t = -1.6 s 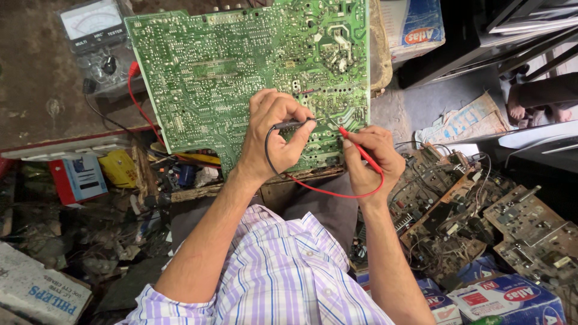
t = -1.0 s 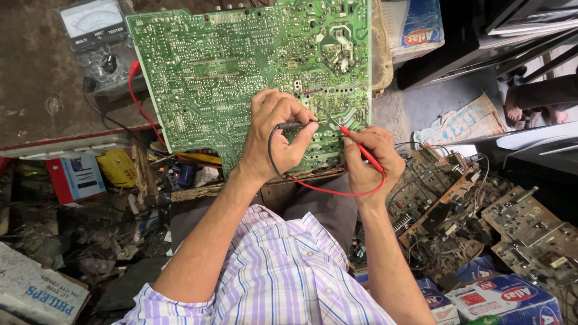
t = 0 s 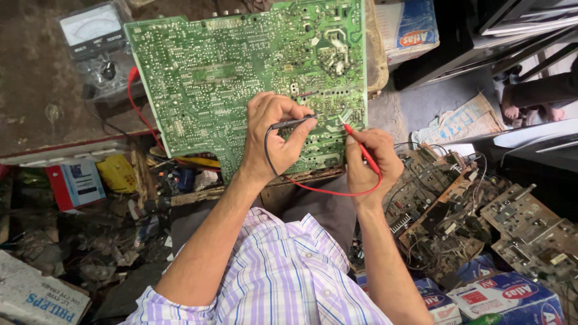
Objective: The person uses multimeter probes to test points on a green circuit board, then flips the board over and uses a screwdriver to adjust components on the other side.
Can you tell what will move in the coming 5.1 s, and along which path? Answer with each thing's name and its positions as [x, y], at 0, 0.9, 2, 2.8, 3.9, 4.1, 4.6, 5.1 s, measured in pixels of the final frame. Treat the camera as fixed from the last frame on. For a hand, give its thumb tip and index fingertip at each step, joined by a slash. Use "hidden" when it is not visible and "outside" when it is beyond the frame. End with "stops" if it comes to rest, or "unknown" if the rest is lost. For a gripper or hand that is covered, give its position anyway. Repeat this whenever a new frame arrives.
red multimeter probe: [362, 148] [365, 165] [394, 175] [374, 165] [341, 136] stops
black multimeter probe: [293, 122] [318, 132] [273, 114] [284, 86] [285, 108] [286, 109] [285, 111] [283, 118]
left hand: [313, 121]/[298, 117] [339, 131]/[331, 122] [295, 107]/[288, 95] [304, 84]/[299, 73] [303, 105]/[295, 99] [304, 107]/[296, 100] [303, 109]/[296, 104] [300, 114]/[295, 111]
right hand: [352, 137]/[355, 135] [356, 154]/[363, 149] [386, 168]/[389, 155] [369, 164]/[370, 151] [334, 125]/[339, 123] stops

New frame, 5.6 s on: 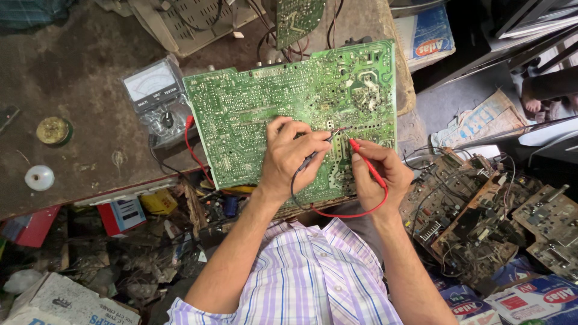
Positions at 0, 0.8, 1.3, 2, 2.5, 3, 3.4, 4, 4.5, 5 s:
red multimeter probe: [367, 162] [364, 155] [362, 153] [367, 160] [375, 149] [374, 141] [375, 141] [373, 134] [372, 134] [383, 150]
black multimeter probe: [313, 153] [311, 154] [312, 153] [310, 148] [310, 148] [310, 148] [310, 148] [308, 147] [310, 149] [300, 155]
left hand: [327, 150]/[323, 148] [325, 149]/[323, 148] [323, 148]/[319, 148] [326, 144]/[320, 141] [324, 144]/[319, 142] [323, 144]/[319, 142] [323, 145]/[318, 142] [322, 146]/[319, 141] [322, 148]/[320, 141] [318, 146]/[312, 139]
right hand: [358, 154]/[362, 150] [355, 148]/[358, 143] [354, 147]/[356, 143] [356, 153]/[362, 148] [363, 146]/[367, 138] [358, 141]/[367, 134] [359, 140]/[367, 135] [359, 133]/[363, 129] [358, 134]/[363, 129] [368, 147]/[375, 140]

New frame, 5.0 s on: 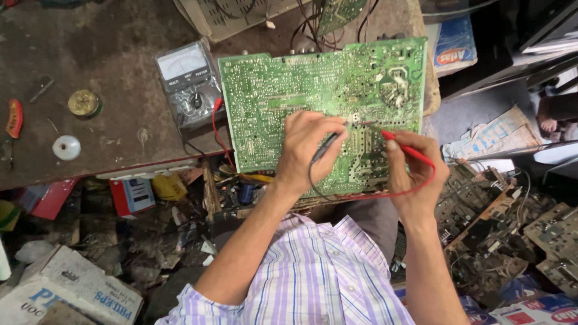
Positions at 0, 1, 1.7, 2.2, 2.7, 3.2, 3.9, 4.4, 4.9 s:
large green circuit board: [322, 117] [327, 136] [339, 142] [350, 136] [361, 137] [364, 133] [355, 125] [359, 122] [359, 122]
red multimeter probe: [407, 149] [380, 228] [349, 227] [354, 224] [369, 227] [352, 230] [323, 177] [318, 173] [309, 155]
black multimeter probe: [326, 144] [255, 210] [279, 240] [299, 245] [302, 244] [254, 204] [239, 152] stops
left hand: [345, 137]/[340, 129] [273, 194]/[265, 187] [296, 232]/[290, 225] [315, 243]/[312, 236] [316, 243]/[315, 235] [272, 195]/[264, 186] [257, 143]/[250, 135] stops
right hand: [393, 145]/[400, 138] [369, 219]/[377, 211] [331, 219]/[336, 212] [336, 217]/[341, 209] [357, 219]/[357, 209] [339, 219]/[345, 211] [314, 168]/[317, 163] [307, 165]/[311, 159] [299, 149]/[301, 141]

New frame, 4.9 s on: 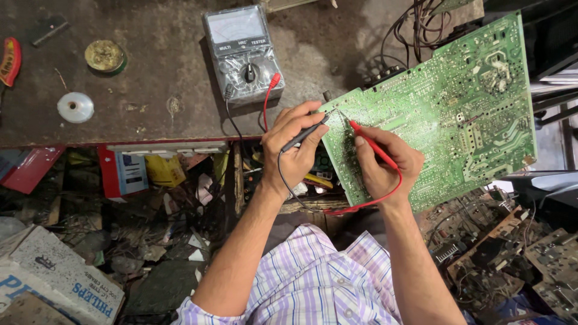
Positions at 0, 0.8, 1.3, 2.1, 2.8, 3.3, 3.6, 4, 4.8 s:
red multimeter probe: [373, 144] [374, 144] [372, 144] [374, 147] [373, 152] [383, 166] [380, 167] stops
right hand: [361, 137]/[365, 128] [363, 136]/[365, 128] [360, 138]/[362, 130] [365, 140]/[366, 133] [363, 144]/[364, 137] [374, 156]/[376, 152] [371, 158]/[373, 155] [368, 159]/[370, 156] [368, 157]/[368, 153]

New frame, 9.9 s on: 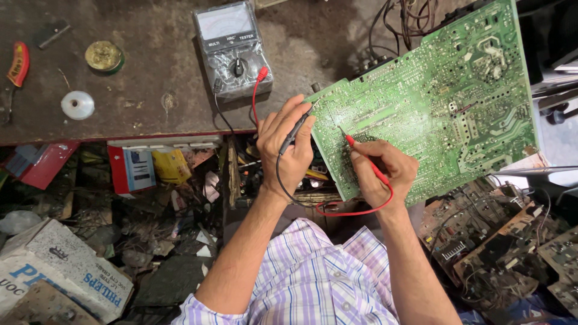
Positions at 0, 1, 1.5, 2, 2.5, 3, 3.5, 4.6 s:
large green circuit board: [424, 103] [424, 103] [424, 103] [424, 103] [424, 103] [420, 114] [426, 121] [439, 150]
red multimeter probe: [368, 160] [395, 230] [250, 123] outside [138, 29] stops
black multimeter probe: [294, 133] [349, 235] [326, 281] [226, 171] [118, 51] stops
left hand: [311, 116]/[306, 105] [389, 250]/[393, 227] [357, 301]/[341, 291] outside [280, 169]/[273, 156] [322, 195]/[310, 177] [327, 202]/[316, 185] [308, 160]/[311, 152]
right hand: [359, 151]/[359, 147] [374, 261]/[389, 226] [569, 205]/[542, 192] [361, 245]/[364, 207] [524, 140]/[515, 130] [510, 55]/[511, 56] [518, 51]/[512, 61] outside/[547, 107]

